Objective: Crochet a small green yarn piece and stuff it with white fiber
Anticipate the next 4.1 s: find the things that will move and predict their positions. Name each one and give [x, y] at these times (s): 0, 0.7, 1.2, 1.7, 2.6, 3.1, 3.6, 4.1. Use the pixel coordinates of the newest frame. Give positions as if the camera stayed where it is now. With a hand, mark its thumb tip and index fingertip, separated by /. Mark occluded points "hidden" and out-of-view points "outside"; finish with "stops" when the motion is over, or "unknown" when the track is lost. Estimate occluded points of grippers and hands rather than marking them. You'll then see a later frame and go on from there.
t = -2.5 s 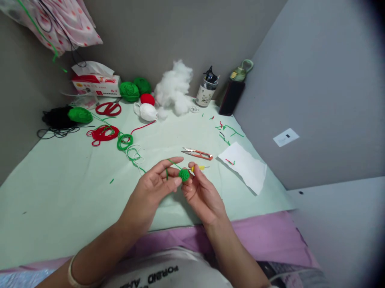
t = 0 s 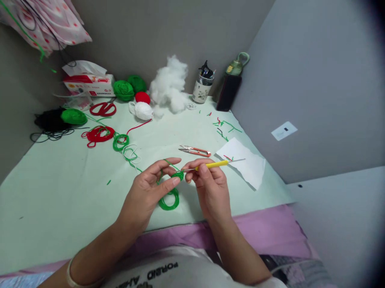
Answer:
yellow-handled crochet hook: [215, 165] [201, 219] [215, 178] [214, 180] [224, 192] [212, 201] [219, 166] [205, 211]
right hand: [201, 163]/[191, 167] [183, 190]/[171, 185] [191, 176]/[182, 174] [196, 173]/[187, 173] [197, 182]/[185, 178] [192, 182]/[182, 177] [205, 168]/[195, 172] [189, 186]/[177, 180]

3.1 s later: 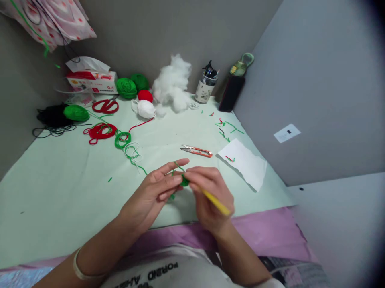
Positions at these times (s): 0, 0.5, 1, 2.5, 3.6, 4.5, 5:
yellow-handled crochet hook: [215, 202] [223, 167] [208, 211] [228, 190] [196, 215] [223, 192] [224, 176]
right hand: [196, 182]/[186, 176] [209, 168]/[198, 172] [193, 185]/[181, 179] [199, 186]/[187, 182] [189, 186]/[179, 177] [198, 183]/[186, 179] [205, 173]/[193, 174]

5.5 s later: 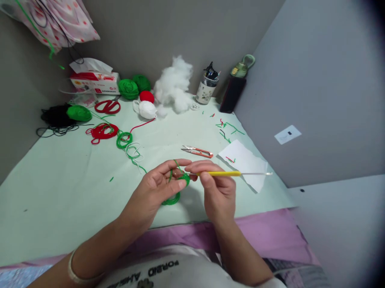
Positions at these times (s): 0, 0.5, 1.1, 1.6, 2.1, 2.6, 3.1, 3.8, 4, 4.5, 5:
yellow-handled crochet hook: [221, 174] [231, 176] [228, 174] [234, 181] [225, 173] [205, 216] [222, 186] [225, 177] [224, 168] [220, 166] [201, 217]
left hand: [188, 177]/[189, 160] [183, 171]/[186, 159] [183, 177]/[185, 162] stops
right hand: [204, 172]/[194, 174] [207, 174]/[198, 172] [208, 173]/[196, 174] [210, 177]/[199, 176] [208, 171]/[198, 172] [187, 192]/[179, 181] [195, 180]/[186, 173] [206, 173]/[197, 172] [210, 168]/[201, 171] [209, 165]/[200, 171] [190, 190]/[180, 184]

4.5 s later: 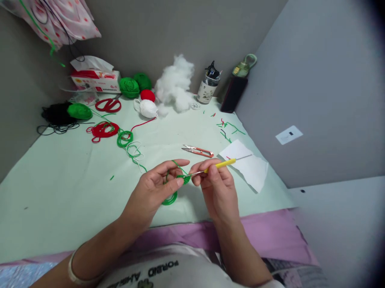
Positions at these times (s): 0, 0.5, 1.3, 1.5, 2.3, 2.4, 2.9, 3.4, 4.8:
yellow-handled crochet hook: [221, 165] [202, 216] [232, 175] [219, 176] [224, 197] [234, 182] [207, 211] [225, 167] [229, 177]
right hand: [210, 164]/[201, 171] [191, 189]/[180, 183] [208, 173]/[199, 173] [202, 171]/[193, 171] [199, 184]/[190, 177] [210, 177]/[200, 175] [193, 184]/[184, 177] [208, 167]/[199, 170] [209, 174]/[201, 174]

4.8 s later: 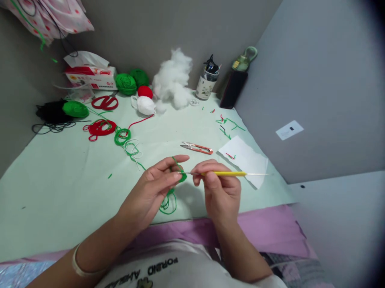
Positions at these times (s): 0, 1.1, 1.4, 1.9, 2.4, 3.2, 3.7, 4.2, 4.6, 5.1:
yellow-handled crochet hook: [227, 174] [223, 178] [217, 192] [223, 164] [209, 219] [199, 216] [222, 171] [231, 178] [223, 163] [223, 198]
left hand: [184, 171]/[188, 158] [189, 174]/[190, 156] [183, 169]/[188, 159] [183, 174]/[186, 159] [181, 173]/[179, 155] [185, 175]/[185, 156] [189, 179]/[188, 158] [182, 171]/[188, 158] [185, 174]/[186, 157] [180, 176]/[185, 157]
right hand: [207, 171]/[198, 171] [201, 172]/[190, 170] [196, 178]/[187, 172] [208, 166]/[196, 168] [187, 193]/[179, 183] [189, 186]/[177, 181] [201, 170]/[193, 168] [205, 174]/[195, 170] [206, 164]/[196, 166] [199, 186]/[188, 179]

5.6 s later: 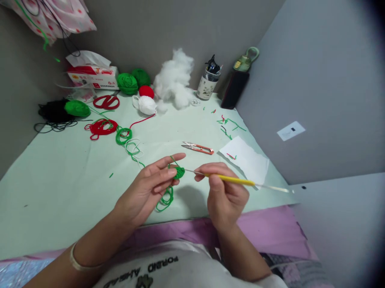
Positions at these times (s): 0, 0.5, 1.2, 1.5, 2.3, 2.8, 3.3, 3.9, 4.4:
yellow-handled crochet hook: [233, 180] [213, 200] [227, 169] [197, 215] [234, 181] [226, 172] [230, 172] [226, 191] [220, 206]
small green crochet piece: [179, 172] [183, 175] [182, 177] [181, 176] [179, 171] [184, 176] stops
left hand: [183, 169]/[186, 156] [184, 169]/[187, 158] [182, 176]/[187, 162] [185, 175]/[184, 157] [183, 168]/[186, 158] [187, 171]/[189, 154] stops
right hand: [206, 175]/[195, 172] [196, 181]/[186, 175] [209, 170]/[197, 171] [188, 187]/[177, 181] [205, 175]/[198, 170] [206, 169]/[197, 168] [212, 169]/[202, 170] [201, 180]/[191, 176] [197, 186]/[190, 178]

